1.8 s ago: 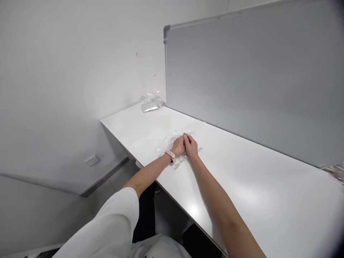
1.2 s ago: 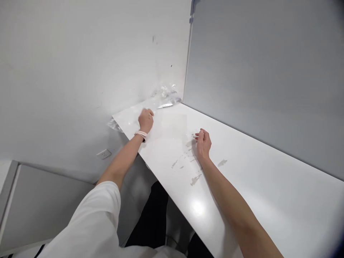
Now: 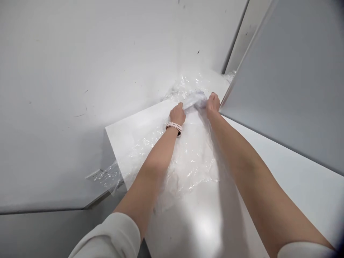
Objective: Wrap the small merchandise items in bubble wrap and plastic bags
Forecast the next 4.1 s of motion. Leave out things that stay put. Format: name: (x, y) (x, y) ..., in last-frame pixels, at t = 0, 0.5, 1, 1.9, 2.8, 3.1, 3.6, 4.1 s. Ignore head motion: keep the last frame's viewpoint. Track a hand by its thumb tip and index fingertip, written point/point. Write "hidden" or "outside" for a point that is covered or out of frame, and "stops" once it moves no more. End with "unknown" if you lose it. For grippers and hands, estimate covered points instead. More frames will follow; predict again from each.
clear plastic bag: (175, 158) (175, 158) (175, 158) (175, 158) (167, 151) (168, 151) (184, 170) (201, 182)
silver and green foil pouch: (193, 101) (200, 90) hidden hidden hidden hidden outside outside
purple packet with foil pouch: hidden (164, 94) outside hidden hidden hidden hidden hidden
left hand: (180, 111)/(182, 105) (167, 99)/(162, 95) outside (229, 254)/(228, 204) (168, 179)/(180, 168) (169, 179)/(180, 170) (183, 186)/(183, 160) (181, 189)/(193, 182)
right hand: (213, 95)/(209, 96) (201, 99)/(204, 94) outside unknown

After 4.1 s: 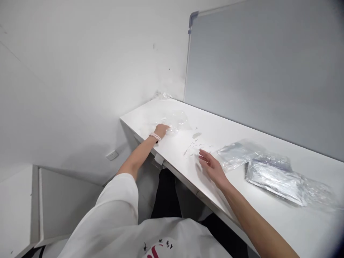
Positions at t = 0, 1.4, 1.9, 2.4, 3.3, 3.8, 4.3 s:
clear plastic bag: (171, 122) (169, 120) (171, 100) (173, 87) stops
silver and green foil pouch: (235, 154) (235, 154) (235, 154) (235, 154) (254, 150) (216, 161) (205, 161)
clear plastic bag: (234, 156) (234, 156) (234, 156) (234, 156) (254, 150) (212, 159) (205, 159)
purple packet with foil pouch: (275, 181) (275, 181) (275, 181) (275, 181) (275, 181) (251, 177) (246, 167)
crinkled clear plastic bag: (298, 188) (298, 188) (298, 188) (298, 188) (298, 188) (259, 176) (252, 161)
right hand: (203, 159)/(201, 149) (165, 140)/(163, 133) (171, 140)/(168, 138) (170, 142)/(168, 141) (228, 207)/(221, 193) (264, 215)/(258, 200) (234, 183)/(233, 173)

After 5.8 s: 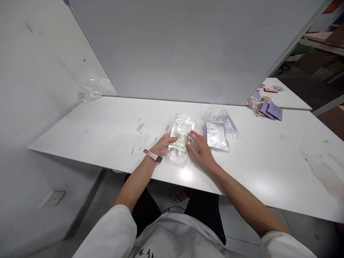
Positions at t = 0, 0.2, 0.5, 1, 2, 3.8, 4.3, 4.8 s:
silver and green foil pouch: (181, 134) (181, 133) (185, 135) (180, 140) (171, 137) (293, 102) (255, 118) (255, 118)
clear plastic bag: (181, 141) (182, 140) (187, 148) (187, 148) (171, 143) (184, 143) (182, 142) (165, 140)
left hand: (180, 136)/(181, 133) (178, 136)/(179, 131) (182, 135)/(184, 132) (183, 138)/(181, 137) (145, 132)/(145, 126) (167, 125)/(160, 118) (174, 130)/(171, 122) (161, 127)/(157, 121)
right hand: (188, 144)/(187, 133) (195, 140)/(198, 129) (193, 141)/(195, 131) (196, 143)/(198, 126) (204, 142)/(204, 128) (276, 116)/(276, 122) (265, 127)/(283, 122) (244, 141)/(247, 133)

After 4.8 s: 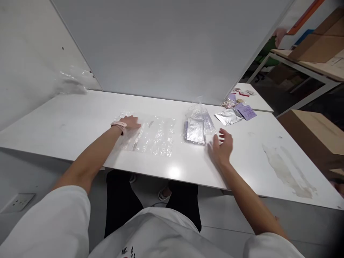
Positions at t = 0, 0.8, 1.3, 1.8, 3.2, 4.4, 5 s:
clear plastic bag: (148, 135) (133, 128) stops
purple packet with foil pouch: (196, 130) (182, 134) (187, 133) (172, 120) (197, 130) (199, 135) (196, 137)
crinkled clear plastic bag: (196, 123) (185, 127) (188, 127) (170, 137) (181, 144) (185, 156) (185, 156)
left hand: (144, 123)/(141, 117) (183, 129)/(182, 129) (182, 120)/(190, 124) (169, 118)/(169, 117) (167, 122)/(165, 117) (190, 138)/(189, 123) (190, 131)/(188, 129)
right hand: (217, 136)/(220, 129) (184, 141)/(180, 135) (190, 136)/(191, 131) (185, 163)/(181, 164) (200, 132)/(198, 132) (200, 132)/(201, 132) (202, 130)/(201, 134)

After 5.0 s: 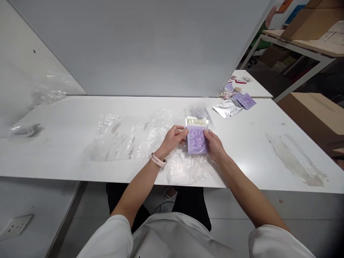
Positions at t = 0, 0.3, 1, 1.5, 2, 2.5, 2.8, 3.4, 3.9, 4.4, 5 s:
silver and green foil pouch: (227, 109) (227, 109) (227, 109) (227, 109) (227, 109) (227, 109) (227, 109) (227, 109) (231, 100) (236, 91) hidden
purple packet with foil pouch: (197, 136) (189, 137) (204, 125) (282, 120) (241, 112) (235, 116) (238, 117) (237, 116) (240, 110) (244, 100) (236, 87)
crinkled clear plastic bag: (187, 161) (187, 161) (187, 161) (191, 152) (192, 147) (144, 132) (121, 130) (115, 124) stops
pile of purple packets: (245, 101) (245, 101) (245, 101) (245, 101) (245, 101) (245, 101) (245, 101) (245, 101) (251, 98) (259, 93) (240, 80)
left hand: (189, 132)/(186, 129) (191, 136)/(188, 133) (196, 137)/(193, 130) (202, 158)/(201, 160) (194, 155)/(197, 154) (145, 125)/(148, 128) (137, 138)/(134, 129) (224, 137)/(219, 115) (244, 121)/(233, 105) (246, 109)/(242, 98) (235, 93)/(237, 87)
right hand: (203, 129)/(201, 132) (204, 128)/(199, 131) (210, 128)/(208, 128) (280, 127)/(279, 128) (244, 116)/(257, 112) (232, 128)/(243, 119) (224, 129)/(232, 118) (221, 124)/(247, 114) (250, 103)/(262, 103) (251, 93)/(259, 95) (238, 86)/(237, 85)

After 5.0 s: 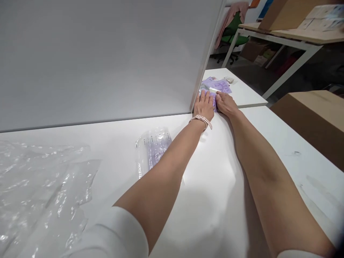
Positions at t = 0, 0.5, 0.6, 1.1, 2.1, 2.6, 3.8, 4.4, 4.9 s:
clear plastic bag: (46, 197) (46, 197) (46, 197) (46, 197) (46, 197) (46, 197) (54, 226) (9, 255) outside
purple packet with foil pouch: (213, 98) (199, 97) (199, 97) (201, 93) (203, 106) (203, 106) (203, 106) hidden hidden
crinkled clear plastic bag: (32, 176) (32, 176) (32, 176) (32, 176) (32, 176) (32, 176) (72, 205) (43, 223) outside
left hand: (213, 107)/(215, 97) (219, 105)/(215, 99) (212, 105)/(210, 100) (208, 108)/(206, 112) unknown

